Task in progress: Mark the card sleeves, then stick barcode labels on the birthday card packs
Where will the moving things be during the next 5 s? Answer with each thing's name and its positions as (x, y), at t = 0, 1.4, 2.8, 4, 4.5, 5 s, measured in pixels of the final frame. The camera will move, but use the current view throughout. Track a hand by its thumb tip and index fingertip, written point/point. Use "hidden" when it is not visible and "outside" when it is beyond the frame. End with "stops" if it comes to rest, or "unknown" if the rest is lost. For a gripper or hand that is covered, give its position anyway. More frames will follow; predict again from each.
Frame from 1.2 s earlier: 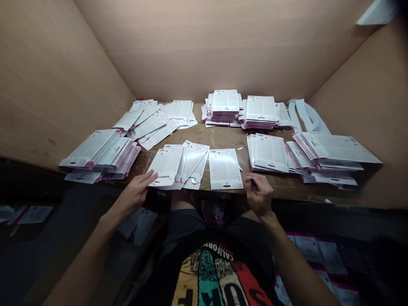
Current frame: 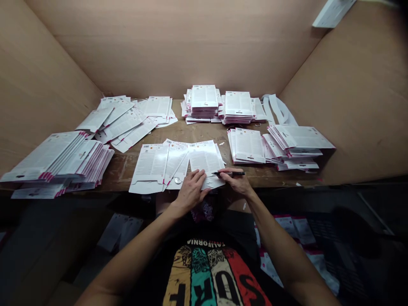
black pen: (229, 173) (216, 176) (232, 173) (214, 171) (243, 171) (234, 175)
white and pink card sleeve: (150, 167) (150, 167) (206, 163) (204, 161) (207, 162) hidden
white and pink card sleeve: (175, 162) (175, 162) (175, 162) (175, 162) (150, 173) (208, 163)
left hand: (210, 189)/(208, 176) (195, 178)/(197, 163) (212, 188)/(208, 171) (202, 173)/(203, 167) (140, 189)/(148, 173) (212, 189)/(207, 172)
right hand: (222, 173)/(219, 173) (214, 176)/(216, 172) (224, 173)/(219, 173) (216, 173)/(217, 168) (238, 166)/(234, 166) (223, 174)/(222, 174)

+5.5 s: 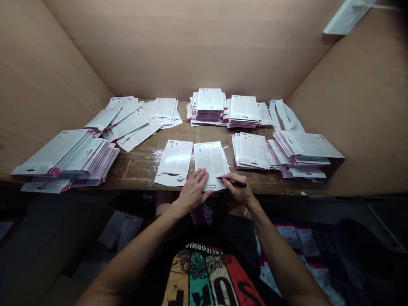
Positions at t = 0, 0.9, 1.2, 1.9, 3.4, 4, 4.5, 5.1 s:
black pen: (233, 181) (221, 185) (221, 182) (259, 177) (215, 175) (221, 188) (226, 173) (228, 171)
white and pink card sleeve: (174, 162) (174, 162) (174, 162) (163, 167) (205, 164) (208, 172) (212, 169) hidden
stack of white and pink card sleeves: (226, 162) (226, 162) (226, 162) (226, 162) (226, 162) (226, 162) (221, 178) (205, 168)
left hand: (213, 192)/(210, 175) (211, 194)/(209, 175) (210, 188)/(209, 180) (158, 190)/(163, 174) (211, 190)/(207, 172) (210, 199)/(207, 184) (205, 180)/(203, 168) (195, 175)/(195, 167)
right hand: (224, 181)/(221, 180) (213, 193)/(216, 195) (220, 188)/(220, 182) (257, 169)/(248, 175) (220, 177)/(212, 175) (223, 196)/(219, 186) (223, 173)/(230, 172) (213, 178)/(209, 170)

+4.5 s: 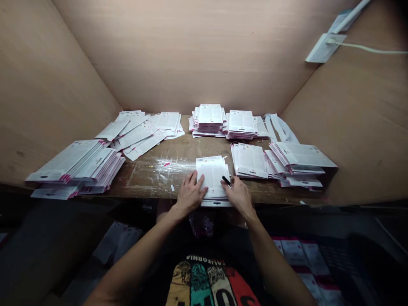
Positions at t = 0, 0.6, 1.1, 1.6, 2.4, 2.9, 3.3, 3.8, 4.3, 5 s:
stack of white and pink card sleeves: (220, 183) (206, 173) (202, 103) (208, 108) (204, 111) (204, 111) hidden hidden hidden hidden
white and pink card sleeves: (168, 122) (168, 122) (168, 122) (168, 122) (166, 120) (165, 100) (204, 108) (206, 112) (216, 110) (214, 111)
left hand: (206, 188)/(204, 176) (197, 182)/(196, 175) (197, 111)/(192, 111) (206, 102)/(205, 103) (170, 142)/(174, 122) (166, 116)/(165, 104) (206, 119)/(212, 110) (204, 118)/(195, 111) (213, 123)/(207, 110) (155, 149)/(160, 133)
right hand: (223, 181)/(229, 180) (213, 185)/(210, 177) (228, 174)/(225, 174) (225, 181)/(222, 181) (222, 180)/(221, 184) stops

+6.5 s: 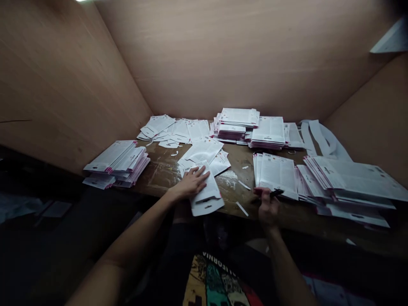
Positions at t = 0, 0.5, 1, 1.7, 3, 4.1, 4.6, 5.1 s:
black pen: (271, 194) (253, 201) (256, 201) (231, 202) (231, 201) (228, 199) (218, 200) (204, 198)
white and pink card sleeve: (205, 192) (222, 197) (223, 195) (223, 195) (218, 187) (227, 191) stops
white and pink card sleeve: (203, 152) (204, 150) (204, 150) (204, 150) (204, 150) (197, 192) stops
left hand: (204, 183)/(208, 172) (228, 198)/(231, 181) (228, 198)/(231, 181) (228, 198)/(230, 182) (219, 212)/(218, 206) (196, 203)/(199, 189) (197, 204)/(200, 191) (193, 203)/(199, 191)
right hand: (265, 190)/(254, 192) (241, 199)/(240, 204) (243, 203)/(240, 206) (238, 209)/(233, 211) (229, 206)/(232, 201) (220, 196)/(220, 201) (207, 201)/(207, 201) (206, 202)/(206, 203)

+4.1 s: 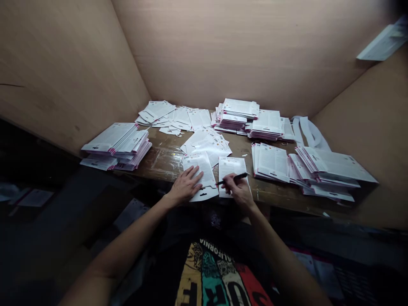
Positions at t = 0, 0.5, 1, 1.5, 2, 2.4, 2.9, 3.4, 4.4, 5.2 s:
black pen: (233, 178) (222, 181) (208, 180) (209, 219) (207, 180) (247, 176) (231, 183) (208, 174) (193, 177) (192, 176)
white and pink card sleeve: (200, 176) (199, 176) (199, 176) (200, 176) (196, 172) (202, 168) (228, 176) stops
white and pink card sleeve: (205, 142) (205, 142) (205, 142) (205, 142) (205, 142) (205, 142) (193, 161) (187, 174) (185, 174) (181, 169)
left hand: (201, 184)/(203, 173) (201, 186)/(204, 174) (198, 184)/(203, 174) (199, 187)/(200, 177) (195, 188)/(196, 184) (196, 188)/(207, 176) (196, 170)/(196, 162) (188, 180)/(192, 172) (186, 180)/(193, 172) (185, 182)/(187, 177)
right hand: (227, 175)/(225, 181) (212, 181)/(212, 183) (210, 183)/(210, 184) (208, 218)/(210, 215) (207, 185)/(209, 181) (241, 173)/(239, 175) (237, 187)/(230, 178) (200, 175)/(200, 178) (196, 179)/(196, 179) (194, 179)/(196, 176)

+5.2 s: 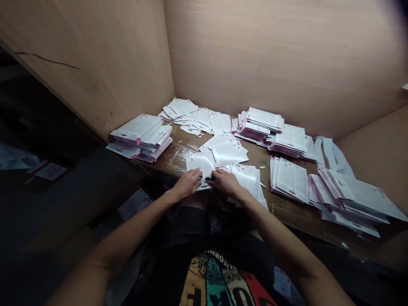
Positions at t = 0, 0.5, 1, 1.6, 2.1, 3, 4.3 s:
black pen: (210, 178) (281, 181) (253, 186) (225, 178) (229, 177) (220, 195) (260, 190)
white and pink card sleeve: (200, 170) (241, 182) (249, 185) (247, 184) (247, 184) (247, 184) hidden
white and pink card sleeve: (228, 152) (228, 152) (207, 166) (202, 176) (203, 176) (203, 176) (243, 184)
left hand: (203, 183)/(205, 179) (229, 200)/(241, 194) (213, 171)/(213, 165) (204, 181)/(203, 170) (205, 181)/(203, 170) (205, 204)/(203, 183) (245, 192)/(246, 176)
right hand: (212, 182)/(214, 179) (272, 178)/(268, 181) (256, 186)/(251, 180) (217, 178)/(216, 181) (220, 177)/(217, 182) (225, 204)/(219, 192) (254, 192)/(259, 189)

